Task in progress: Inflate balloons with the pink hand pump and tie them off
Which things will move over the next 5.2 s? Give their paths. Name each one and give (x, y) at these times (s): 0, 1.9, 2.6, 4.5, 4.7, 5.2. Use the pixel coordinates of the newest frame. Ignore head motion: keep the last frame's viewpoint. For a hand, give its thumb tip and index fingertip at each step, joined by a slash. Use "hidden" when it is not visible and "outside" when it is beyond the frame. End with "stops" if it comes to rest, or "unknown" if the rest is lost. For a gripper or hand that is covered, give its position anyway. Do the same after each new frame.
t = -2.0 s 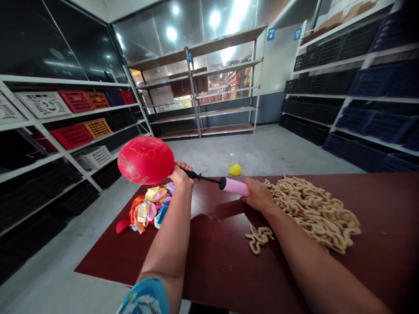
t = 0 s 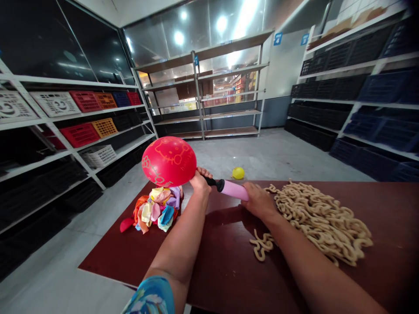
red Hello Kitty balloon: (169, 161) hidden (164, 160) (164, 160) (144, 161) (170, 158)
pink hand pump: (230, 188) (229, 189) (230, 191) (230, 189) (239, 188) (232, 189)
right hand: (246, 198)/(244, 191) (245, 198)/(241, 190) (246, 198)/(243, 190) (247, 196)/(242, 185) (256, 195)/(251, 185) (245, 198)/(241, 186)

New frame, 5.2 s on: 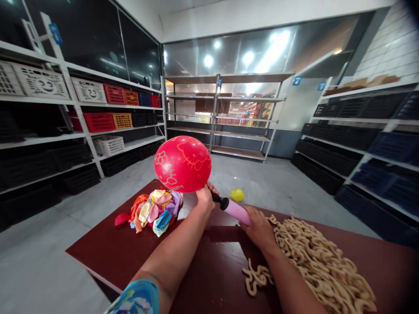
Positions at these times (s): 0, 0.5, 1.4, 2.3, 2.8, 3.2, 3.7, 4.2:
red Hello Kitty balloon: (183, 164) (167, 163) (215, 147) (235, 182) (246, 190) (268, 191) (288, 183) (257, 178)
pink hand pump: (234, 209) (242, 211) (239, 218) (242, 237) stops
left hand: (209, 182)/(207, 187) (203, 180)/(200, 182) (210, 180)/(208, 182) (232, 213)/(230, 213) (225, 206)/(233, 215) unknown
right hand: (245, 222)/(242, 209) (251, 225)/(249, 214) (243, 235)/(242, 213) unknown

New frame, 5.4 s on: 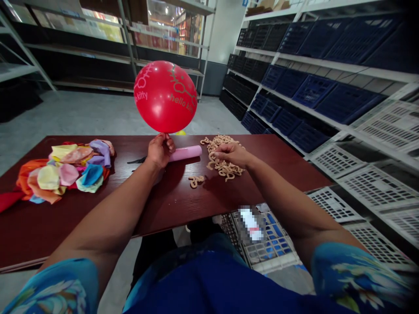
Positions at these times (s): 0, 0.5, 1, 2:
red Hello Kitty balloon: (166, 97) (171, 98) (170, 99) (183, 108)
left hand: (167, 135)/(167, 139) (168, 135)/(169, 139) (169, 135)/(168, 139) (179, 137)/(179, 142)

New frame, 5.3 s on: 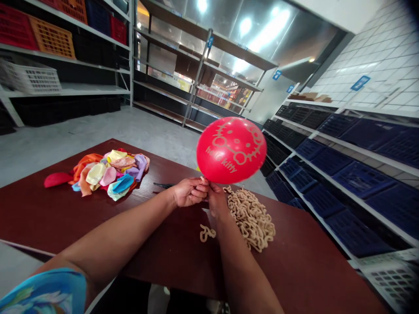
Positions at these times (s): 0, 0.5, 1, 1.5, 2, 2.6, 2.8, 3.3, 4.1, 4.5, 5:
red Hello Kitty balloon: (231, 150) (211, 162) (215, 161) (209, 158) (210, 159) (211, 159) (211, 159) (212, 156) (205, 151) (198, 156) (212, 155)
short tan string piece: (204, 181) (200, 183) (202, 183) (203, 183) (202, 191) (210, 185) (205, 183) (205, 182) (212, 186) (213, 188) (213, 184)
left hand: (207, 182)/(202, 184) (200, 175)/(197, 185) (203, 179)/(201, 187) (204, 180)/(201, 188) (202, 186)/(200, 187) (208, 183)/(207, 190) (206, 181)/(204, 188) (204, 180)/(203, 187) (215, 186)/(206, 191) (219, 191)/(211, 197) (210, 185)/(209, 189)
right hand: (204, 183)/(201, 184) (204, 184)/(202, 185) (206, 186)/(203, 184) (207, 186)/(204, 185) (205, 186)/(206, 187) (209, 184)/(211, 186) (208, 185)/(208, 186) (207, 184)/(208, 181) (215, 181)/(215, 182) (217, 181)/(217, 183) (220, 180)/(222, 182)

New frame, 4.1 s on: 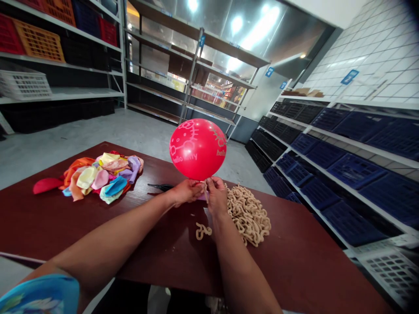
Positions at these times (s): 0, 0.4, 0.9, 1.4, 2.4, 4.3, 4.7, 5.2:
red Hello Kitty balloon: (198, 149) (191, 155) (205, 153) (207, 153) hidden hidden hidden hidden
pink hand pump: (202, 196) (202, 196) (202, 196) (202, 196) (195, 191) (247, 194) (207, 184) (209, 185)
lavender balloon: (134, 163) (134, 163) (134, 163) (134, 163) hidden (153, 154) (168, 160) (166, 160)
short tan string piece: (206, 184) (207, 186) (207, 182) (196, 175) hidden hidden hidden hidden
large pile of tan strings: (248, 215) (248, 215) (248, 215) (248, 215) (248, 215) (236, 214) (199, 218) (199, 221)
left hand: (208, 184)/(200, 190) (212, 188)/(205, 195) (204, 184)/(204, 188) (201, 193)/(200, 184) (141, 165)/(137, 155) (153, 155)/(151, 150) (164, 157)/(168, 154) (164, 154)/(165, 152)
right hand: (208, 179)/(209, 180) (211, 178)/(211, 180) (214, 178)/(216, 180) (214, 179)/(217, 174) (192, 197)/(195, 185) (247, 203)/(249, 195) (207, 192)/(211, 186) (211, 193)/(212, 184)

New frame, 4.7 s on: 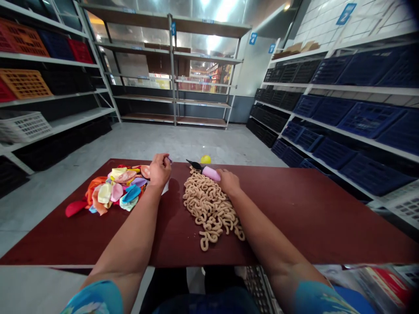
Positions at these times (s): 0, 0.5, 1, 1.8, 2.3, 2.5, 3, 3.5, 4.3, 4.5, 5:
pink hand pump: (209, 173) (211, 174) (206, 172) (205, 172) (206, 169) (205, 170) (200, 174) (199, 171) (196, 170) (196, 169) (199, 175)
lavender balloon: (169, 160) (167, 161) (167, 161) (170, 161) (175, 157) (173, 158) (157, 172) (152, 174) stops
large pile of tan strings: (211, 205) (211, 207) (211, 207) (211, 207) (211, 207) (211, 207) (211, 207) (211, 207) (206, 202) (203, 200) (203, 204)
left hand: (165, 159)/(168, 155) (165, 156)/(165, 154) (165, 159)/(162, 160) (173, 160)/(165, 161) (170, 159)/(175, 164) (166, 157)/(184, 162) (162, 154)/(167, 163) (155, 160)/(163, 168) (151, 161)/(159, 168) (150, 161)/(158, 169) (156, 157)/(163, 168)
right hand: (215, 181)/(217, 174) (218, 180)/(217, 171) (214, 179)/(212, 167) (213, 179)/(212, 166) (213, 178)/(214, 165) (212, 178)/(212, 165) (208, 181)/(207, 168) (214, 175)/(212, 163) (201, 225)/(196, 224) (191, 217)/(187, 203) (214, 181)/(214, 165)

